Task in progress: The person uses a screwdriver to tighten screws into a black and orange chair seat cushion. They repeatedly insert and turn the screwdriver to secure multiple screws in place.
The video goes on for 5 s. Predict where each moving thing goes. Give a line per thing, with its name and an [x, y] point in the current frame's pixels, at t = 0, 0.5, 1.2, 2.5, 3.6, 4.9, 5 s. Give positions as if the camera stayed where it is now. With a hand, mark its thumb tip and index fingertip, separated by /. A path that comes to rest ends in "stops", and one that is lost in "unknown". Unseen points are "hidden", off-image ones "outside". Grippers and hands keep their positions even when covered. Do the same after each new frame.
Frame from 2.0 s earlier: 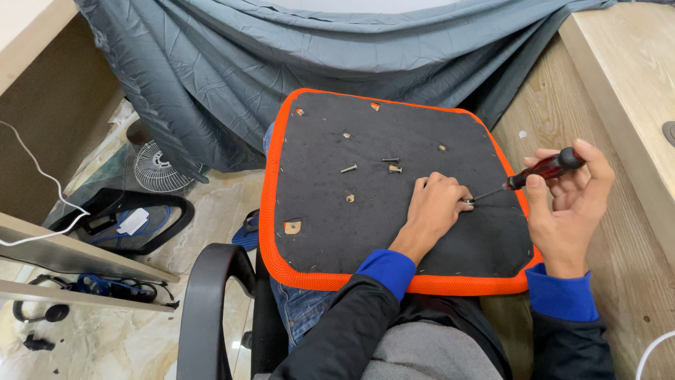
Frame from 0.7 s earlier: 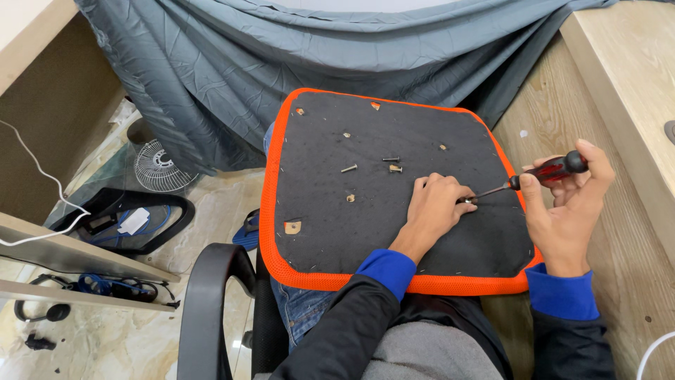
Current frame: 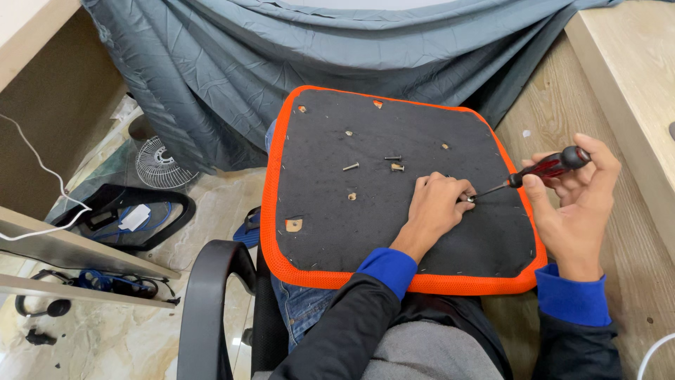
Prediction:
red and black screwdriver: [530, 174] [542, 189] [559, 161] [516, 175] [559, 184] [536, 183] [532, 185]
right hand: [529, 176]/[578, 140] [566, 171]/[563, 180] [540, 165]/[534, 151] [492, 190]/[488, 185] [598, 183]/[624, 158] [537, 181]/[585, 154] [528, 180]/[574, 158]

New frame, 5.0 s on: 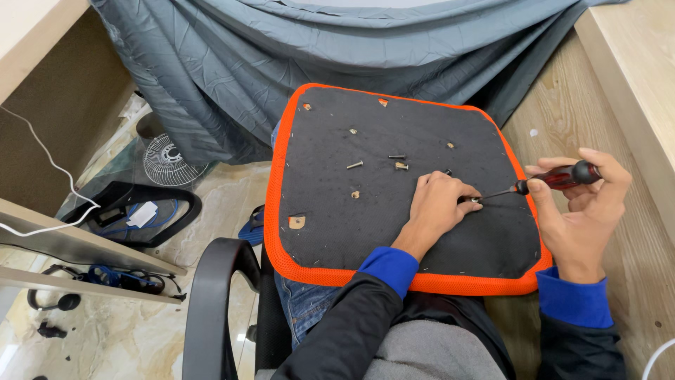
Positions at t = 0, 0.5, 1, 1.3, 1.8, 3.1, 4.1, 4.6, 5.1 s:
right hand: [533, 179]/[580, 156] [540, 172]/[591, 146] [535, 172]/[588, 141] [538, 173]/[597, 143] [545, 176]/[592, 142] [533, 174]/[589, 144] [538, 172]/[588, 144] [544, 172]/[591, 145] [551, 183]/[596, 145]

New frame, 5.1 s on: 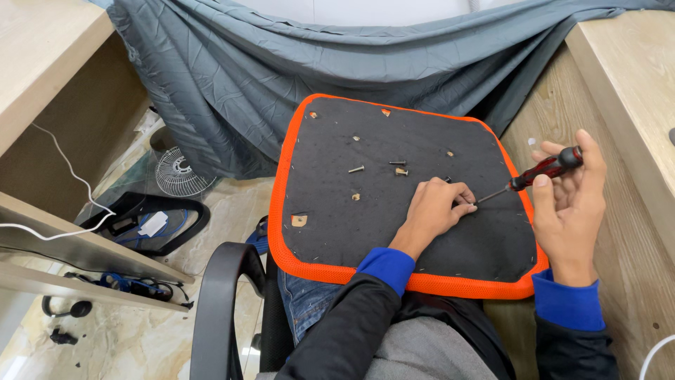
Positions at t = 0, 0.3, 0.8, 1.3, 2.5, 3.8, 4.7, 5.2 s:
left hand: [475, 207]/[469, 201] [473, 207]/[470, 200] [473, 209]/[472, 201] [473, 212]/[469, 203] [472, 212]/[466, 207] [464, 227]/[444, 190] stops
right hand: [541, 183]/[582, 145] [533, 175]/[581, 134] [531, 172]/[573, 141] [523, 175]/[578, 148] [538, 180]/[583, 150] [535, 175]/[589, 141] stops

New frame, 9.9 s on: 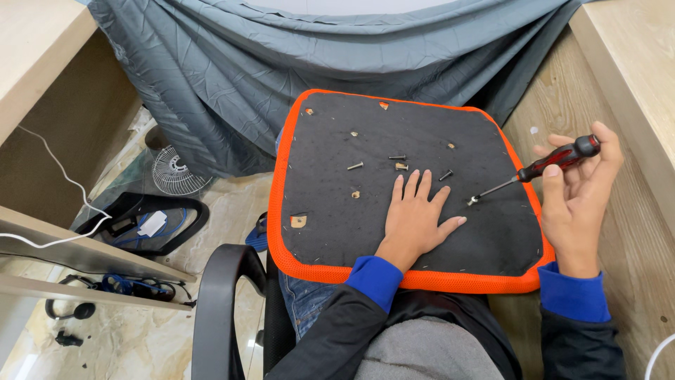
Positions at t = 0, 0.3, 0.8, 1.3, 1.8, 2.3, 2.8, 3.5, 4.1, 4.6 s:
red and black screwdriver: [539, 169] [538, 174] [528, 171] [534, 174] [532, 173] [526, 168] [535, 176] [542, 176] [545, 187] [538, 172]
right hand: [545, 169]/[593, 133] [542, 167]/[590, 137] [534, 170]/[572, 139] [533, 171]/[583, 138] [539, 172]/[579, 139] [538, 167]/[576, 136] [542, 163]/[585, 133] [552, 161]/[595, 140] [559, 162]/[561, 162] [545, 168]/[593, 147]

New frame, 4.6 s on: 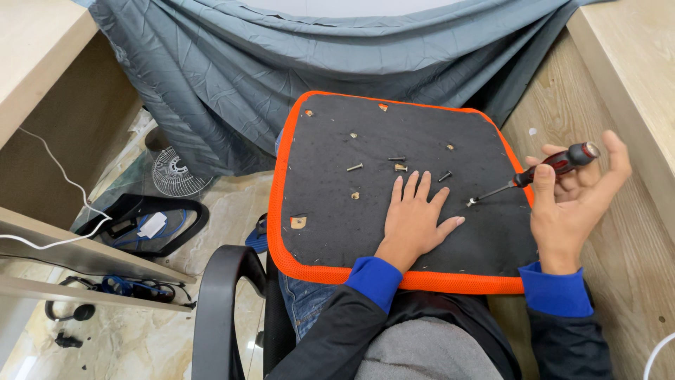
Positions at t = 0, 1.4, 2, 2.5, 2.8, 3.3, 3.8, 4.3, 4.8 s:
right hand: [544, 169]/[592, 148] [534, 171]/[584, 137] [535, 168]/[582, 137] [536, 177]/[588, 139] [537, 173]/[583, 137] [540, 172]/[583, 137] [532, 167]/[584, 142] [532, 173]/[580, 140] [529, 169]/[583, 143]

